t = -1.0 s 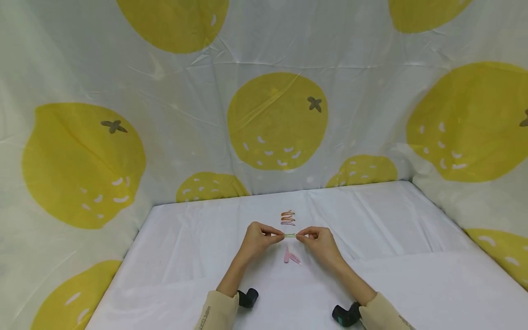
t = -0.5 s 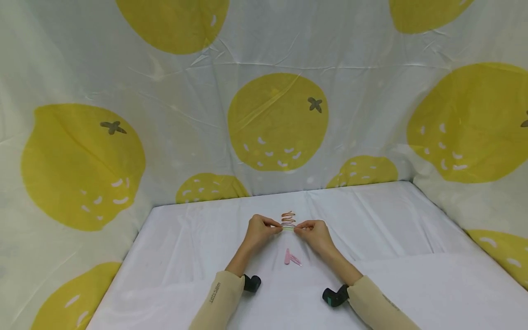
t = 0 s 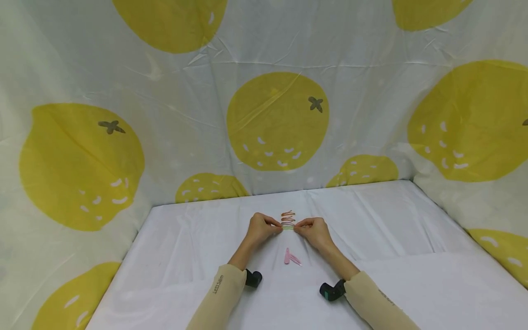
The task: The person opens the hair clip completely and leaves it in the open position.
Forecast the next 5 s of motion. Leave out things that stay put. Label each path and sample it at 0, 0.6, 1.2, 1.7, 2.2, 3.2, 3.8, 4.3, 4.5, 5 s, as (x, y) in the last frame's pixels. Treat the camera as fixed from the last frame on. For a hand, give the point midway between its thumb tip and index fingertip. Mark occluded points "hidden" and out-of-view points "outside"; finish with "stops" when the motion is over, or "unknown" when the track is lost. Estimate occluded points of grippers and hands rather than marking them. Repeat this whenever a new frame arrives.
pink hair clip: (287, 257) (287, 257) (287, 257) (287, 257) (287, 255) (286, 256) (286, 257) (286, 251) (284, 250) (287, 241)
left hand: (276, 229) (276, 229) (272, 234) (274, 252) (276, 256) (279, 259) (277, 260) (274, 253) (275, 246) (275, 242)
right hand: (290, 229) (289, 228) (292, 228) (290, 250) (281, 256) (282, 255) (286, 258) (287, 254) (286, 256) (288, 245)

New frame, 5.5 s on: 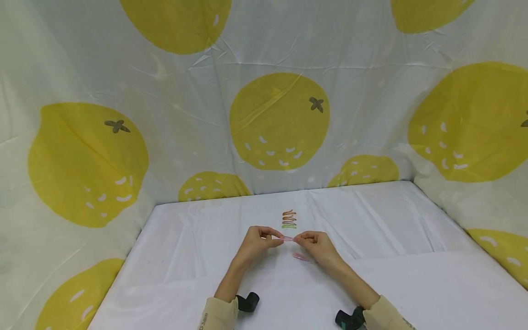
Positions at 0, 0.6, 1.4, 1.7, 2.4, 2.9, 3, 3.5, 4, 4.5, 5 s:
right hand: (290, 242) (288, 242) (291, 242) (291, 242) (290, 237) (292, 240) (293, 241) (292, 234) stops

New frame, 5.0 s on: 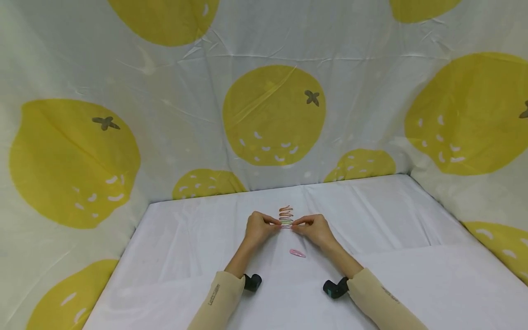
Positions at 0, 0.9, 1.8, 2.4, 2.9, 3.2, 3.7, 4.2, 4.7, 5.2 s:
pink hair clip: (297, 253) (296, 253) (292, 253) (292, 250) (291, 244) (291, 243) (291, 241) stops
left hand: (274, 227) (275, 246) (281, 251) (281, 249) (279, 245) (280, 245) (281, 243) stops
right hand: (287, 227) (296, 255) (293, 257) (292, 255) (291, 247) (291, 246) (291, 243) (291, 242) stops

